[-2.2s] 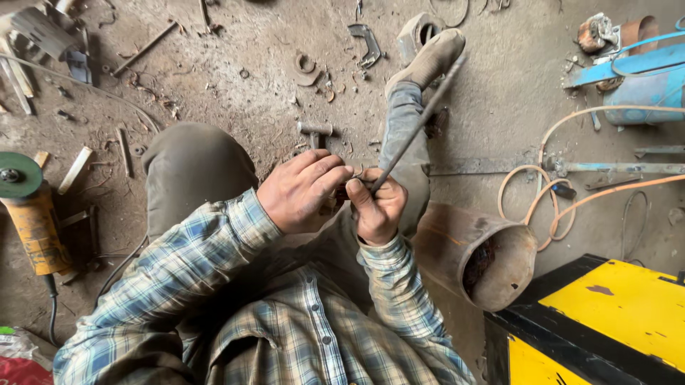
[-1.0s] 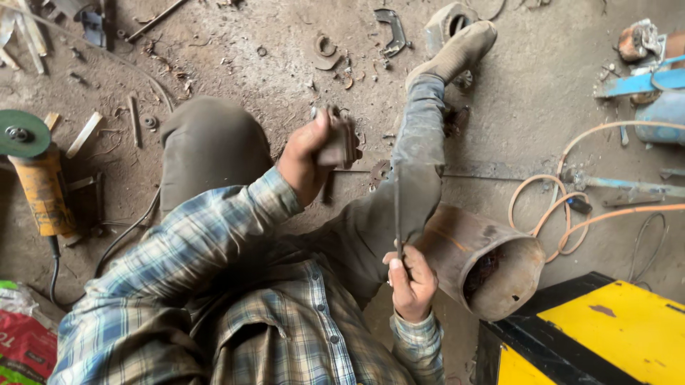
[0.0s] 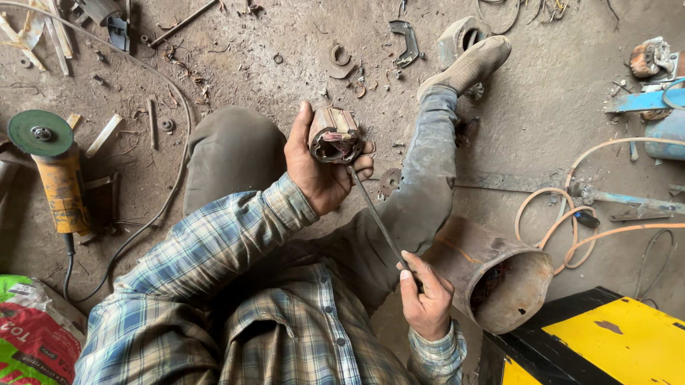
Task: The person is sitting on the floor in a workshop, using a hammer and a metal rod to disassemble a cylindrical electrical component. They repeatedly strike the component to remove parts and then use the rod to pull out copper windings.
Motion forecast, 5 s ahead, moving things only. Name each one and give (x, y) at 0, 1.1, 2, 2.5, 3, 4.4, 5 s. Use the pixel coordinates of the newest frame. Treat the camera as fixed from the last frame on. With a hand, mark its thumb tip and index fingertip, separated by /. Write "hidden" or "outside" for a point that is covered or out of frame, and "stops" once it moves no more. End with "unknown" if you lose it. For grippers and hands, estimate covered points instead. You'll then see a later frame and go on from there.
cylindrical metal stator core: (334, 135) (340, 132) (341, 138) (333, 133) (346, 142) (350, 142) (347, 126)
long metal rod: (378, 219) (372, 202) (384, 226) (377, 206) (369, 206) (381, 215) (377, 196)
copper winding coil: (336, 144) (345, 135) (343, 143) (337, 137) (350, 150) (324, 125) (322, 115)
left hand: (296, 100)/(359, 129) (313, 110)/(353, 123) (305, 106)/(359, 128) (297, 104)/(351, 121) (316, 111)/(363, 132) (343, 132)/(347, 121) (345, 122)/(352, 123)
right hand: (406, 272)/(407, 253) (392, 256)/(393, 241) (419, 283)/(418, 265) (410, 271)/(412, 249) (397, 265)/(398, 249) (407, 281)/(407, 263) (393, 255)/(395, 241)

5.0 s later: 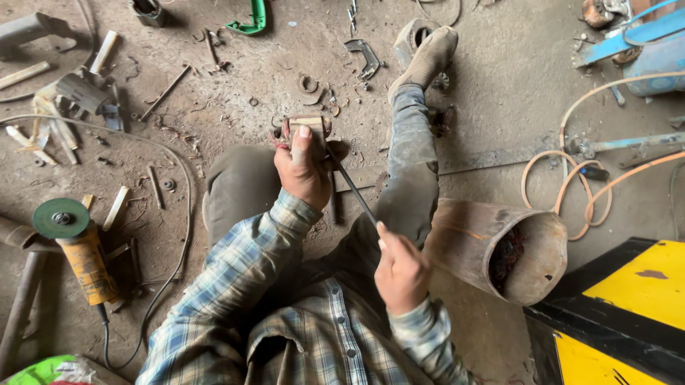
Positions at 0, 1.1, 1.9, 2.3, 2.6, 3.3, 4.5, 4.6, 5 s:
cylindrical metal stator core: (308, 137) (306, 159) (314, 159) (312, 159) (312, 161) (302, 157) (397, 245) (392, 247) (393, 240)
long metal rod: (355, 190) (399, 213) (380, 212) (368, 217) (368, 216) (381, 220) (424, 204) (430, 210) (435, 189)
copper winding coil: (284, 134) (309, 161) (318, 166) (316, 162) (317, 162) (304, 156) (399, 244) (395, 245) (394, 239)
left hand: (304, 133)/(313, 133) (273, 132)/(326, 149) (282, 138)/(321, 141) (280, 145)/(321, 147) (284, 146)/(320, 145) (267, 136)/(320, 147) (396, 209)/(411, 255) (394, 208)/(403, 256) (388, 209)/(396, 253)
right hand: (387, 239)/(384, 226) (423, 279)/(422, 261) (434, 260)/(428, 244) (408, 267)/(406, 255) (405, 263)/(403, 251) (424, 267)/(422, 255) (401, 272)/(414, 231) (398, 273)/(411, 232) (403, 261)/(409, 226)

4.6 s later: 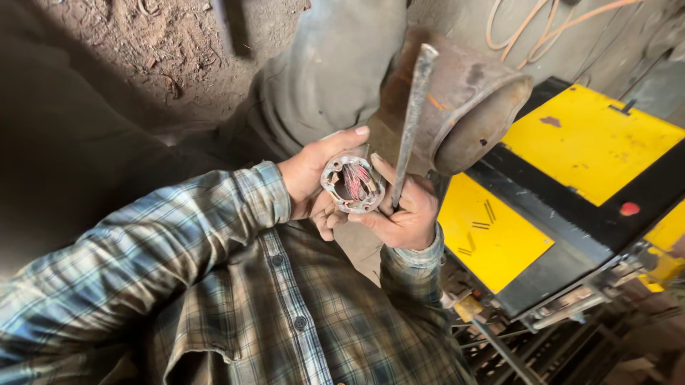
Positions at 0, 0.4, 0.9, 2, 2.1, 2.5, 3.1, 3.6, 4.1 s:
cylindrical metal stator core: (352, 183) (353, 171) (360, 166) (328, 114) (327, 112) (330, 107) (332, 113) (334, 107) (333, 104)
long metal rod: (412, 126) (431, 96) (409, 96) (419, 182) (410, 185) (407, 185) (409, 172) (405, 165) (405, 155)
copper winding coil: (355, 181) (354, 170) (360, 167) (333, 122) (332, 121) (330, 122) (328, 116) (330, 106) (328, 104)
left hand: (362, 126)/(367, 201) (352, 122)/(359, 198) (345, 119)/(370, 188) (303, 95)/(339, 112) (303, 95)/(337, 112) (300, 78)/(315, 120) (341, 138)/(344, 67) (338, 119)/(338, 80) (336, 115)/(336, 73)
right hand: (355, 213)/(378, 159) (362, 197)/(377, 148) (375, 193)/(375, 146) (462, 236)/(468, 220) (458, 237)/(462, 223) (466, 244)/(465, 224) (478, 235)/(473, 213) (478, 246)/(469, 205) (472, 210)/(461, 194)

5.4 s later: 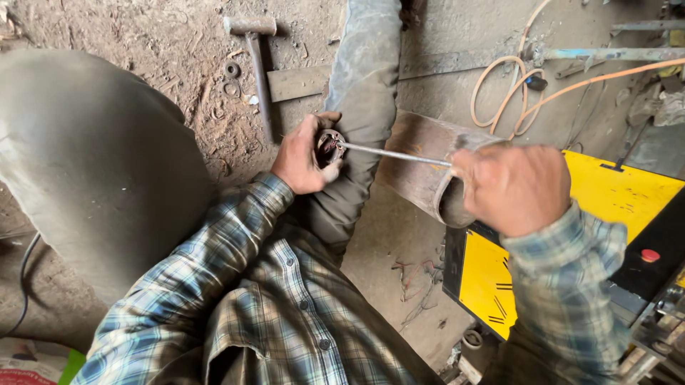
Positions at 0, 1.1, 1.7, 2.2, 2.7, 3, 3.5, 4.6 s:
cylindrical metal stator core: (330, 147) (324, 142) (331, 149) (329, 147) (329, 151) (331, 154) (331, 154) (180, 31)
long metal rod: (400, 156) (391, 167) (407, 181) (408, 188) (380, 179) (386, 178) (376, 207) (404, 49)
left hand: (335, 158)/(330, 116) (327, 147)/(325, 128) (330, 155)/(336, 122) (329, 149)/(328, 126) (331, 152)/(330, 132) (343, 176)/(328, 131) (330, 167)/(318, 141) (178, 38)/(175, 16)
right hand: (465, 171)/(461, 166) (449, 200)/(444, 188) (468, 218)/(468, 205) (535, 262)/(536, 266) (475, 251)/(462, 242) (480, 233)/(470, 228) (434, 281)/(422, 274) (426, 28)/(418, 18)

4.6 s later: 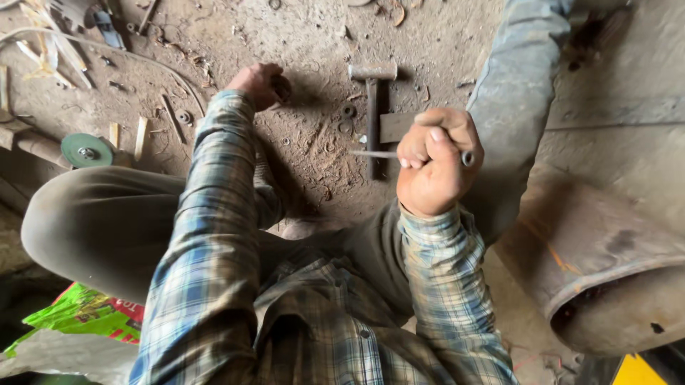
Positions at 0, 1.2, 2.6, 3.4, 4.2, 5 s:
long metal rod: (401, 156) (345, 112) (266, 102) (263, 124) (297, 132) (324, 27)
metal hammer: (374, 110) (353, 102) (354, 124) (337, 142) (370, 195) (394, 86)
left hand: (273, 96)/(278, 77) (333, 127)/(332, 122) (270, 107)/(279, 98) (264, 130)/(269, 128) (289, 125)/(281, 133) (320, 53)/(321, 49)
right hand: (437, 135)/(427, 122) (368, 120)/(377, 111) (343, 132)/(354, 125) (336, 152)/(344, 142) (306, 174)/(317, 159) (371, 104)/(385, 88)

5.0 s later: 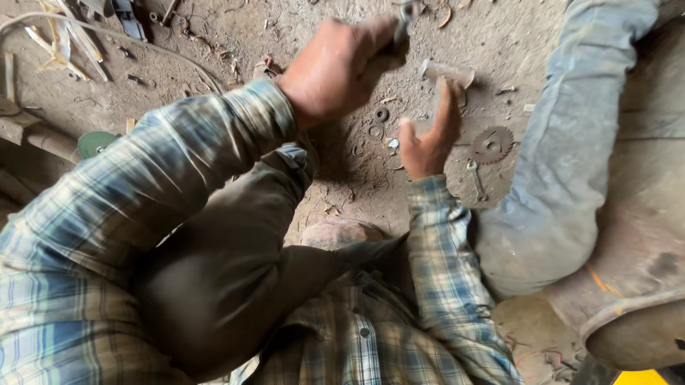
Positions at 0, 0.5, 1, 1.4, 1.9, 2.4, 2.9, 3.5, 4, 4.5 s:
cylindrical metal stator core: (306, 82) (306, 82) (328, 25) (322, 213) (316, 328) (395, 320) (433, 243) (252, 59) (321, 121) hidden
long metal rod: (402, 30) (396, 91) (419, 110) (453, 198) (527, 332) (499, 384) (470, 308) (599, 296) outside (520, 257)
metal hammer: (446, 91) (418, 123) stops
copper winding coil: hidden hidden (341, 70) (375, 272) (374, 354) (419, 346) (444, 296) (548, 279) (601, 351) (505, 232)
left hand: (395, 59)/(394, 54) (305, 107)/(311, 36) (339, 11)/(342, 23) (295, 293)/(349, 163) outside/(353, 316) (404, 357)/(443, 304) (451, 261)/(435, 226) (171, 44)/(225, 21) (268, 105)/(317, 71) (367, 95)/(366, 49)
right hand: (421, 110)/(438, 93) (392, 120)/(390, 113) (405, 115)/(404, 121) (454, 202)/(442, 182) (518, 344)/(525, 333) outside (461, 315)/(442, 291) (619, 305)/(562, 281) outside/(629, 351) (588, 242)/(535, 235)

